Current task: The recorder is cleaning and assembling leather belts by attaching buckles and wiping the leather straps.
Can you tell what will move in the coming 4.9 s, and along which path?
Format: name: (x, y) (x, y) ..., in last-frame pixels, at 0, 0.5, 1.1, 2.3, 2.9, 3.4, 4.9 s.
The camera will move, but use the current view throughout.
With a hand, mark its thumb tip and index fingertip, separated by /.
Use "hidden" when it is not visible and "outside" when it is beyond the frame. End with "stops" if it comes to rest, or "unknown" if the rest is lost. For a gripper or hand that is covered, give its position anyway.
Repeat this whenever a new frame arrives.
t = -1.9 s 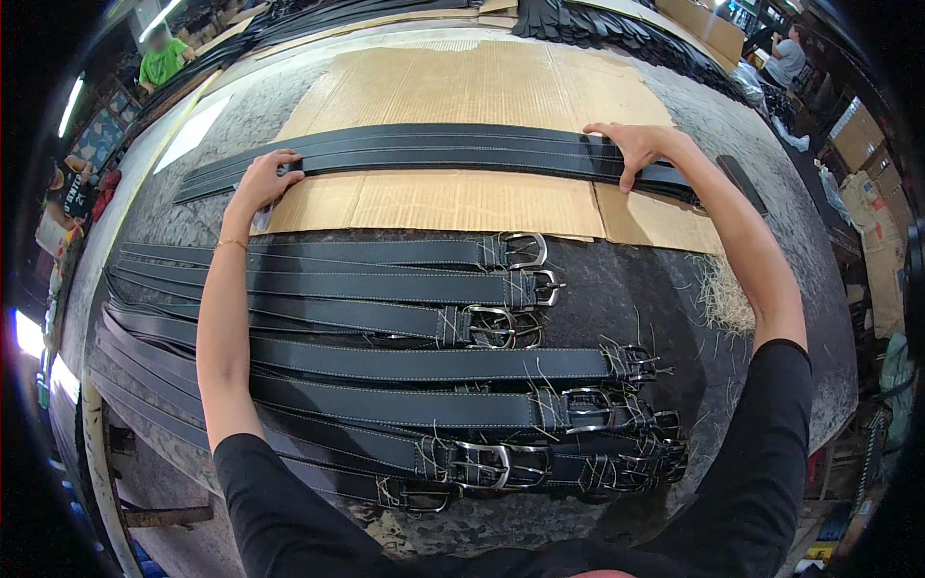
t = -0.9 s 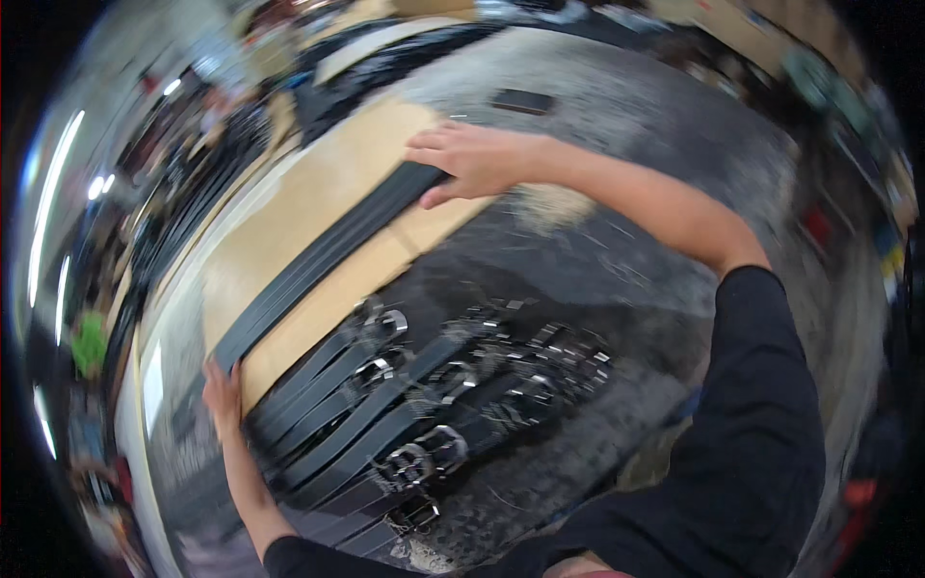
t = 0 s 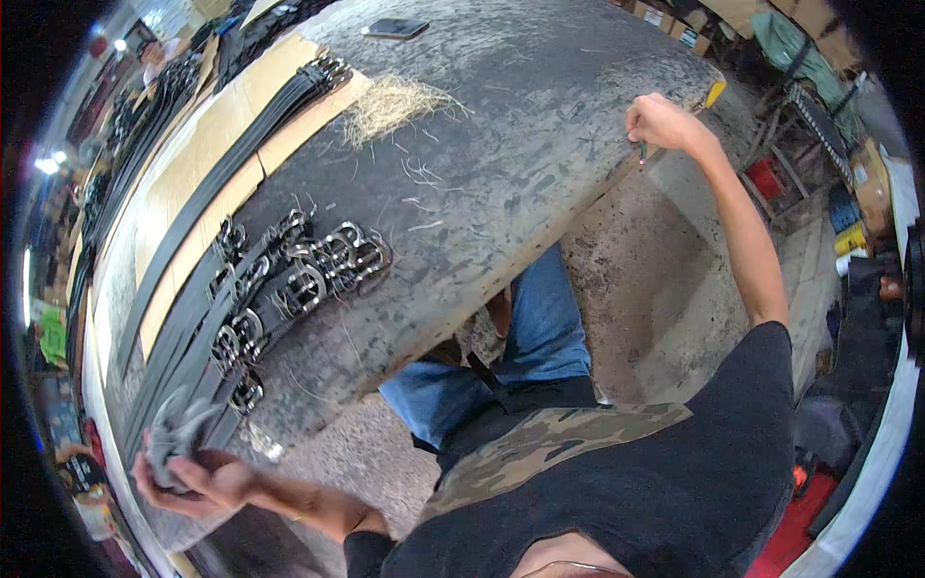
grey wiping cloth: (179, 436) (395, 329) hidden hidden (369, 257) (371, 259) (365, 241)
green incense coil piece with glowing tip: (642, 150) (701, 137) (652, 145) (658, 160) (490, 149) (463, 208) (478, 210)
black leather belt with metal buckle: (217, 436) (217, 436) (202, 468) (287, 366) (301, 348) stops
left hand: (167, 451)/(136, 445) (452, 340)/(436, 341) (241, 375)/(219, 347) (420, 228)/(439, 207) (451, 238)/(449, 234) (453, 253)/(452, 242) (459, 254)/(441, 222)
right hand: (635, 137)/(634, 127) (716, 141)/(711, 129) (664, 153)/(654, 145) (665, 172)/(663, 168) (513, 161)/(506, 151) (490, 214)/(483, 204) (501, 211)/(503, 205)

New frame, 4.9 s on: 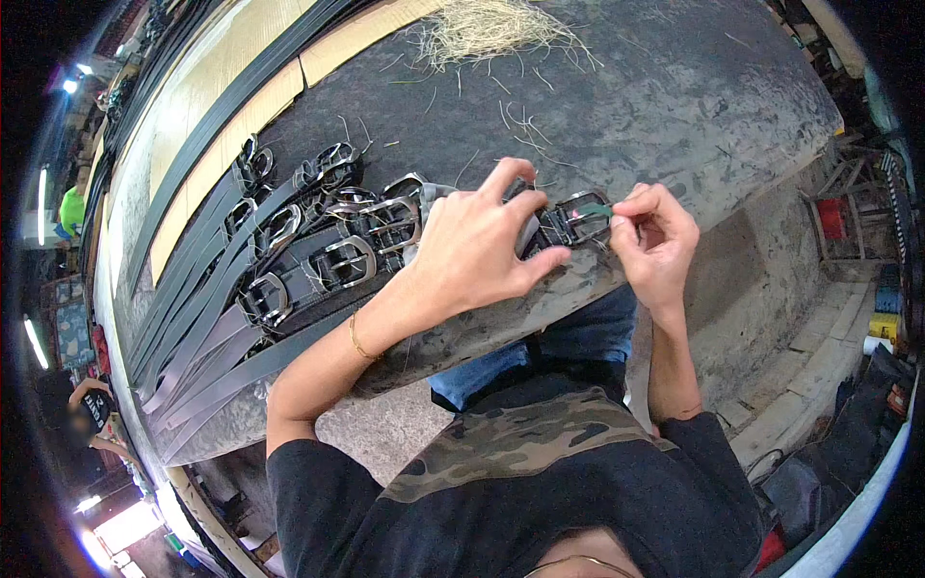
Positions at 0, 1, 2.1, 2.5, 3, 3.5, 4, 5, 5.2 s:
grey wiping cloth: (431, 202) (445, 198) (433, 219) (433, 220) (430, 214) (451, 237) (451, 232) (459, 261) (457, 263)
green incense coil piece with glowing tip: (594, 210) (610, 191) (539, 206) (537, 208) (620, 128) (647, 144) (638, 145) (610, 177) (593, 194)
black leather belt with metal buckle: (340, 318) (337, 316) (336, 321) (336, 322) (339, 324) (354, 321) (357, 329) (362, 324) (359, 319)
left hand: (550, 247)/(536, 200) (541, 253)/(543, 209) (511, 272)/(535, 246) (514, 274)/(534, 247) (524, 235)/(534, 211) (563, 242)/(561, 232) (546, 218)/(537, 211) (557, 238)/(552, 220) (548, 252)/(551, 237)
right hand: (614, 210)/(621, 204) (628, 197)/(633, 194) (560, 199)/(561, 190) (560, 201)/(559, 190) (641, 141)/(638, 129) (671, 156)/(667, 142) (661, 156)/(657, 141) (632, 178)/(630, 167) (616, 195)/(618, 188)

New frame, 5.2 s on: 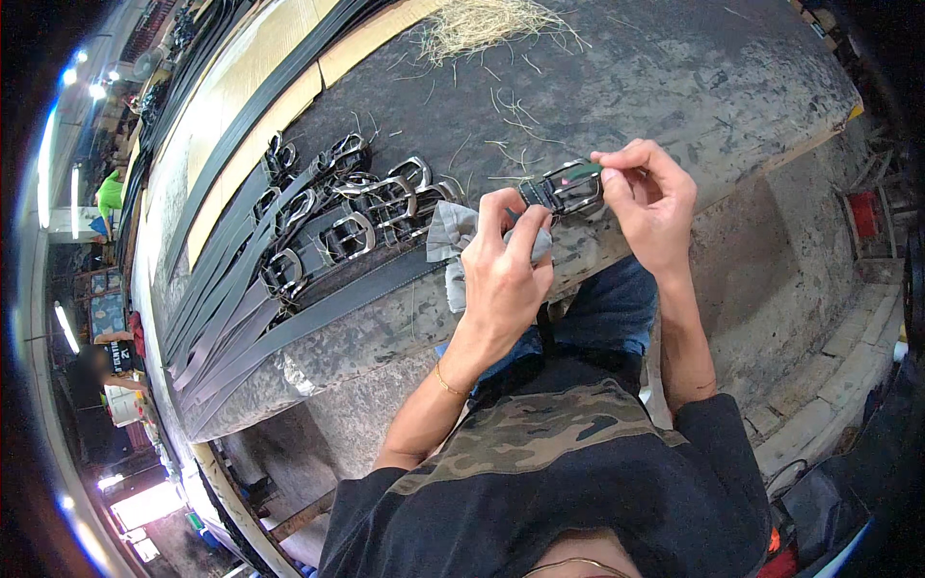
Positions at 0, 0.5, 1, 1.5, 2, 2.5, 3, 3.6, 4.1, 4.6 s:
grey wiping cloth: (452, 240) (455, 242) (454, 242) (453, 242) (416, 174) (434, 222) (440, 254) stops
green incense coil piece with glowing tip: (581, 171) (567, 195) (568, 195) (567, 196) (594, 149) (609, 130) (615, 125) stops
black leather belt with metal buckle: (361, 289) (372, 283) (373, 283) (372, 283) (361, 287) (357, 291) (349, 299) (343, 303) (339, 304) (335, 306)
left hand: (542, 230)/(542, 214) (544, 245)/(545, 217) (545, 235)/(545, 219) (549, 244)/(545, 223) (437, 151)/(433, 137) (535, 226)/(534, 188) (535, 231)/(528, 205) (549, 230)/(525, 199) (542, 226)/(540, 212) (537, 216)/(525, 207)
right hand: (605, 170)/(605, 162) (588, 194)/(592, 186) (590, 195)/(593, 186) (589, 195)/(592, 186) (616, 153)/(613, 144) (632, 136)/(629, 124) (639, 132)/(636, 121) stops

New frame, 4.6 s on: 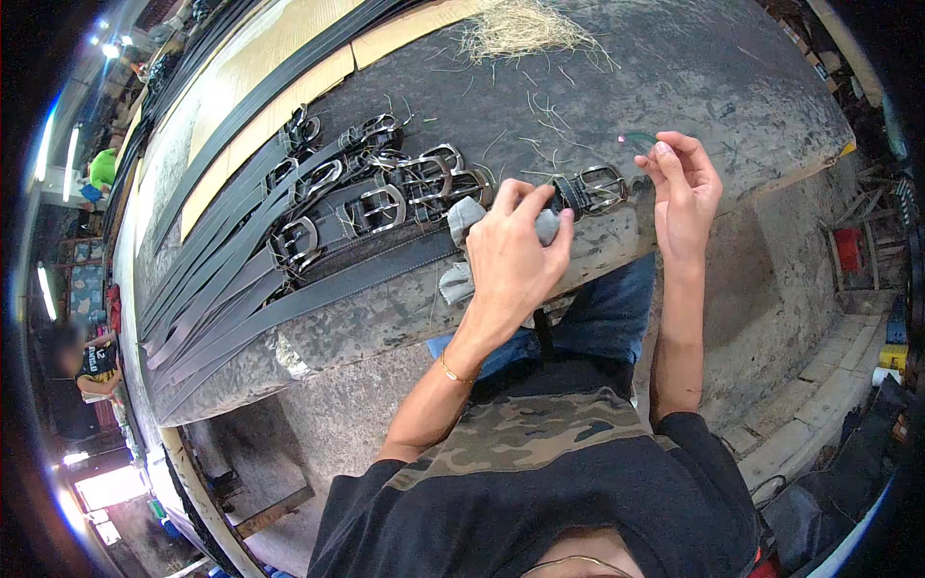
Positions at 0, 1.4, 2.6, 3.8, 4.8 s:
grey wiping cloth: (462, 238) (469, 247) (344, 238) (435, 247) (434, 251)
green incense coil piece with glowing tip: (639, 137) (635, 137) (580, 126) (580, 192) (566, 218)
left hand: (562, 212)/(550, 202) (532, 257)/(524, 247) (275, 202)/(278, 200) (537, 271)/(553, 244) (535, 273)/(553, 255)
right hand: (661, 146)/(656, 134) (656, 146)/(652, 137) (597, 128)/(594, 124) (600, 190)/(602, 185) (591, 216)/(591, 213)

